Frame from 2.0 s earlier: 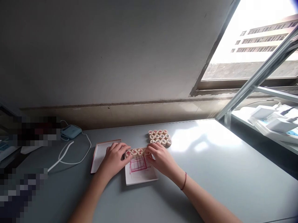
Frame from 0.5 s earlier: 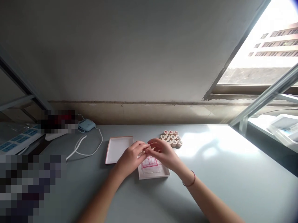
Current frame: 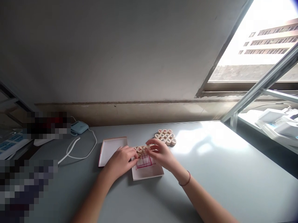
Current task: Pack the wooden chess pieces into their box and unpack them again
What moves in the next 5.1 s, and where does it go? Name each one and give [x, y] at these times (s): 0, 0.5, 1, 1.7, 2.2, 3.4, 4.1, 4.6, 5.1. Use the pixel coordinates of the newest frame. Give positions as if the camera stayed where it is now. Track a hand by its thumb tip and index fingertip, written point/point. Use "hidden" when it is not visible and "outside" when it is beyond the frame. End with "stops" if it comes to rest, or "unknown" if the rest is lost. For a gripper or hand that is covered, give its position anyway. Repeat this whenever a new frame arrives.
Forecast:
round wooden chess piece: [149, 147] [141, 155] [135, 156] stops
round wooden chess piece: [160, 131] [160, 131] [160, 131] [160, 130] [160, 129] [152, 146] [141, 157] stops
left hand: [136, 158]/[138, 162] [131, 157]/[137, 158] [128, 150]/[134, 151] [129, 150]/[134, 152] [131, 151]/[136, 152] [139, 157]/[140, 158] [133, 160]/[133, 159] [135, 159]/[134, 160] [140, 157]/[138, 157]
right hand: [147, 150]/[147, 146] [144, 159]/[142, 157] [144, 162]/[139, 160] [158, 133]/[156, 132] [159, 133]/[159, 131] [152, 147]/[149, 144] [145, 161]/[143, 161] [151, 145]/[151, 145] [164, 132]/[163, 130]

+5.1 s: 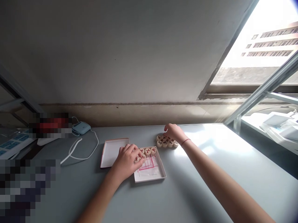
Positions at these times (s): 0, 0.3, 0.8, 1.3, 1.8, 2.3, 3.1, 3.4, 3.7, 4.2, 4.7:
round wooden chess piece: [166, 131] [163, 128] [158, 145] [162, 144] [151, 157] stops
round wooden chess piece: hidden hidden [149, 152] [150, 159] hidden hidden hidden hidden hidden hidden hidden
round wooden chess piece: [174, 133] [174, 133] [174, 133] [174, 133] [174, 133] [174, 133] [172, 130] [159, 153] [159, 155] [165, 146] [164, 148]
left hand: [142, 159]/[140, 159] [143, 154]/[143, 149] [148, 156]/[151, 152] [148, 160]/[149, 161] [140, 153]/[142, 154] [141, 154]/[143, 155] [142, 156]/[144, 157] [145, 157]/[148, 152] [154, 162]/[156, 154] [156, 161]/[157, 161] [154, 159]/[156, 156]
right hand: [166, 134]/[165, 131] [160, 130]/[159, 125] [158, 145]/[158, 146] [161, 147]/[161, 147] [154, 159]/[151, 162] [152, 158]/[152, 162] [170, 130]/[171, 132] [157, 154]/[157, 155] [156, 159]/[157, 158] [164, 148]/[163, 146] [162, 153]/[159, 150]

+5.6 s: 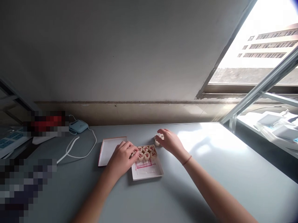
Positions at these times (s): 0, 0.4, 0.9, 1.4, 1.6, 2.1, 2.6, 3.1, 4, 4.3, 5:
round wooden chess piece: [156, 136] [156, 136] [144, 150] [149, 147] [150, 147] [146, 154] [143, 162] [137, 163] stops
round wooden chess piece: hidden hidden [139, 154] [135, 155] [133, 161] [137, 164] [137, 165] hidden hidden hidden hidden
round wooden chess piece: [162, 136] [162, 136] [162, 136] [162, 136] [162, 136] [162, 136] [162, 136] [162, 136] [162, 136] [162, 135] [149, 150]
left hand: [136, 151]/[137, 154] [133, 150]/[135, 152] [141, 156]/[144, 152] [133, 160]/[135, 158] [132, 164]/[133, 164] [134, 168]/[136, 171] [132, 166]/[134, 170] [131, 166]/[133, 173] [131, 155]/[132, 160] [132, 156]/[133, 161] [146, 156]/[148, 147]
right hand: [158, 136]/[158, 135] [156, 136]/[155, 136] [141, 151]/[143, 151] [148, 145]/[148, 147] [149, 145]/[148, 147] [144, 154]/[144, 155] [146, 167]/[139, 164] [139, 167]/[140, 167] [157, 135]/[157, 134] [160, 137]/[161, 137] [146, 151]/[145, 147]

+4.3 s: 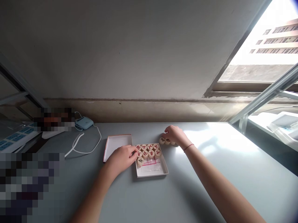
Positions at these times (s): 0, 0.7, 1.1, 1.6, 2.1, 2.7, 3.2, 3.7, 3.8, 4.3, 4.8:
round wooden chess piece: [167, 134] [153, 148] [154, 150] [158, 147] [159, 149] [148, 160] stops
round wooden chess piece: hidden [149, 150] [148, 151] [145, 158] [146, 164] hidden hidden hidden hidden hidden hidden
left hand: [136, 153]/[137, 158] [150, 154]/[153, 145] [147, 155]/[152, 147] [143, 161]/[146, 161] [146, 165]/[148, 166] [144, 162]/[141, 160] [144, 164]/[142, 161] [145, 163]/[144, 157] [145, 162]/[144, 157] [145, 162]/[145, 157] [145, 161]/[146, 155]
right hand: [165, 136]/[165, 135] [151, 149]/[149, 145] [153, 149]/[151, 149] [156, 148]/[154, 148] [157, 152]/[155, 149] [153, 165]/[148, 167] [151, 159]/[151, 159] [171, 135]/[170, 133] stops

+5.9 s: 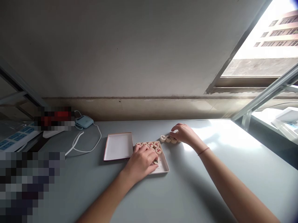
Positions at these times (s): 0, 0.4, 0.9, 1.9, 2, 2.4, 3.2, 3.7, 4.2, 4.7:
round wooden chess piece: [175, 133] [175, 133] [173, 132] [166, 160] [162, 163] [154, 159] stops
round wooden chess piece: [180, 133] [180, 133] [180, 133] [180, 133] [180, 133] [180, 133] [180, 133] [180, 134] [179, 131] [166, 147]
left hand: [155, 163]/[156, 162] [156, 163]/[155, 164] [155, 162]/[155, 164] [151, 162]/[149, 153] [151, 162]/[150, 150] [149, 162]/[152, 146] [152, 165]/[153, 146] [153, 162]/[153, 147] [153, 158]/[154, 146] [169, 153]/[167, 140]
right hand: [172, 132]/[172, 133] [172, 134]/[172, 135] [170, 133]/[171, 134] [167, 163]/[161, 162] [164, 164]/[158, 164] [158, 161]/[156, 166] [175, 133]/[175, 134] [178, 130]/[179, 131] [177, 130]/[179, 135] [165, 149]/[162, 146]

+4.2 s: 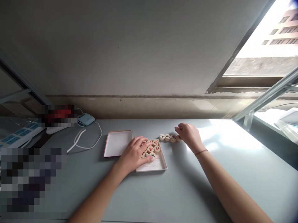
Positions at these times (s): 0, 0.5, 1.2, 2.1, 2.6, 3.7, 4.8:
round wooden chess piece: [178, 130] [163, 144] [163, 144] [165, 149] [160, 156] hidden hidden
round wooden chess piece: hidden [159, 148] [157, 146] [159, 157] hidden hidden hidden
round wooden chess piece: [162, 137] [162, 137] [162, 137] [162, 137] [162, 137] [149, 148] [154, 147]
round wooden chess piece: hidden hidden hidden hidden hidden [144, 150] [141, 165]
left hand: [151, 156]/[152, 144] [167, 151]/[165, 138] [159, 150]/[159, 143] [162, 160]/[160, 160] [149, 159]/[148, 149] [146, 155]/[149, 144] [141, 172]/[139, 168]
right hand: [176, 128]/[178, 133] [162, 146]/[160, 143] [164, 144]/[163, 144] [163, 151]/[161, 151] [161, 160]/[161, 162] [148, 151]/[147, 148] [152, 149]/[152, 147]

